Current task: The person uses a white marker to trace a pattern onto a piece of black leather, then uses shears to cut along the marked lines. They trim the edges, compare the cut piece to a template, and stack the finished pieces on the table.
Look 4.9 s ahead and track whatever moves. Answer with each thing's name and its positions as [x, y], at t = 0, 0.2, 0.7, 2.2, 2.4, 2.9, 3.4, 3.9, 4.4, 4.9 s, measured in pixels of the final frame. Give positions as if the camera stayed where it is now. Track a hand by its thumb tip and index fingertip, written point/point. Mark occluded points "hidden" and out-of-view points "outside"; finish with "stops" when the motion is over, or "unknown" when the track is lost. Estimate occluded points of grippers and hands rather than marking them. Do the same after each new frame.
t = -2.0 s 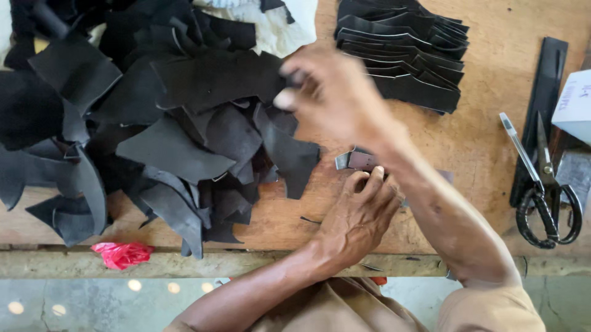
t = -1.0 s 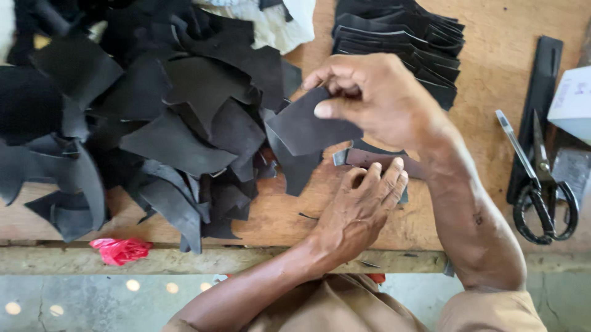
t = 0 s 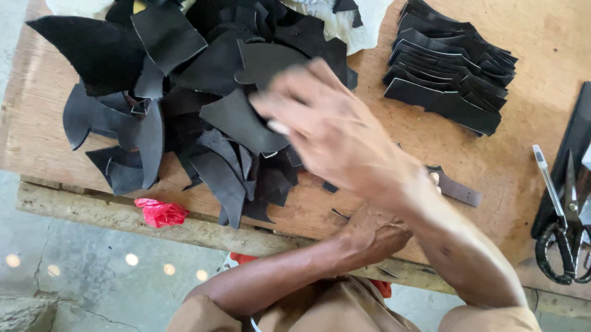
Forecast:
black-handled shears: [572, 219] [572, 219] [572, 219] [572, 219] [572, 219] outside [539, 307] [521, 293] [495, 284] [477, 283]
tapered black leather piece: [238, 120] [232, 132] [451, 166] [532, 251] [475, 243] [478, 204] [508, 200] [525, 206] [518, 206] [516, 209]
left hand: [404, 232]/[423, 206] [406, 228]/[425, 203] [403, 226]/[438, 201] [507, 273]/[491, 240] [492, 253]/[484, 244] [496, 221]/[492, 210] [529, 210]/[516, 213] [549, 217]/[537, 223] [541, 216]/[533, 223] [537, 220]/[532, 223]
right hand: [279, 128]/[257, 106] [246, 150]/[229, 111] [450, 153]/[452, 133] [508, 262]/[562, 232] [574, 263]/[586, 257] [581, 299]/outside [463, 310]/[467, 309] [466, 315]/[461, 293] [450, 297]/[457, 301] [440, 289]/[447, 303]

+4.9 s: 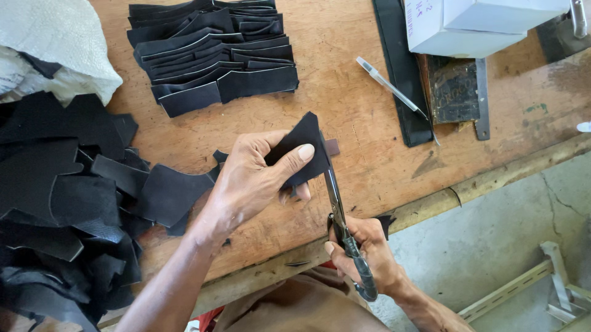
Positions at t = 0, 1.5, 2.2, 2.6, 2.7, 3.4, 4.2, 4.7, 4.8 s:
black-handled shears: [340, 221] [433, 159] stops
tapered black leather piece: [302, 148] [371, 181] [370, 149] [357, 145] [328, 147] [310, 148] [313, 154] stops
brown template strip: [331, 148] [331, 148] [284, 157] [280, 156] [281, 155] [275, 158] [272, 162] stops
left hand: [312, 151]/[325, 148] [360, 188]/[354, 165] [278, 175]/[276, 147] [278, 173]/[274, 149] [280, 174]/[275, 151] [282, 211]/[272, 177] stops
right hand: [328, 243]/[339, 251] [382, 182]/[386, 161] [380, 167]/[362, 125] [365, 164]/[345, 122] [348, 162]/[322, 119] [332, 142]/[318, 127] [335, 147]/[331, 135] stops

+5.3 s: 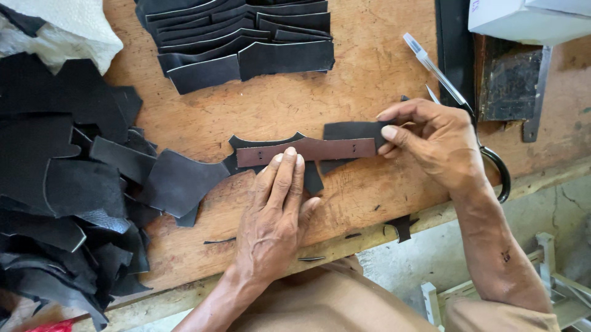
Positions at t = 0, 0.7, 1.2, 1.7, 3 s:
tapered black leather piece: [351, 135] [339, 147] [338, 144] [341, 143] [353, 141]
right hand: [385, 131]/[382, 117] [377, 138]/[370, 127] [380, 133]/[372, 122] [379, 129]/[372, 121] [387, 127]/[379, 120]

